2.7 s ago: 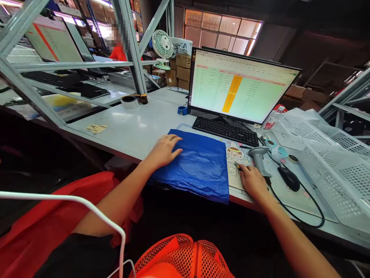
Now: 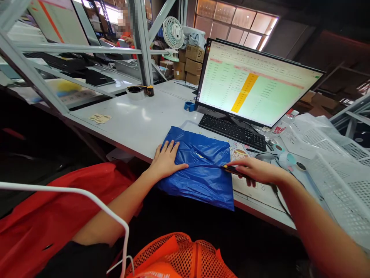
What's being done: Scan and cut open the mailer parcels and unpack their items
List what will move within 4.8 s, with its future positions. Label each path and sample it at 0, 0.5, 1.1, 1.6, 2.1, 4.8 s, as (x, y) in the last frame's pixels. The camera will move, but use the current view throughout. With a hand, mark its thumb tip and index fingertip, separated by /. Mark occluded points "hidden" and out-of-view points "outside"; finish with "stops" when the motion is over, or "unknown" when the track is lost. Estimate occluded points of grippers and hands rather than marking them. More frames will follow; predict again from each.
blue plastic mailer bag: (198, 168) (196, 165) (195, 163) (196, 152) (186, 166) hidden
yellow and black utility knife: (236, 171) (244, 161) (256, 179) stops
cream garment in clear bag: hidden hidden hidden (211, 159) (192, 167) (215, 180)
left hand: (188, 163)/(180, 143) (201, 163)/(202, 159) (203, 169)/(198, 173) (212, 179)/(201, 188) (173, 176)/(177, 163) (222, 172)/(224, 159)
right hand: (234, 167)/(225, 165) (239, 165)/(236, 156) (202, 158)/(206, 150) (213, 137)/(213, 136) (208, 141)/(208, 142) (274, 175)/(267, 163)

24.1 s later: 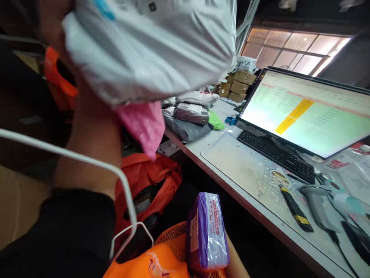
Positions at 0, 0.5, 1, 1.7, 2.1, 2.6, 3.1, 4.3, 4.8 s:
grey barcode scanner: (320, 205) (320, 205) (320, 205) (320, 205) (317, 196) (312, 193) (314, 196) (315, 197) (294, 188)
purple mailer parcel: hidden hidden (222, 228) (257, 179) (252, 185) (255, 183) (249, 163) (248, 170) (247, 170)
white mailer parcel: hidden hidden hidden (235, 124) (234, 132) (223, 133) stops

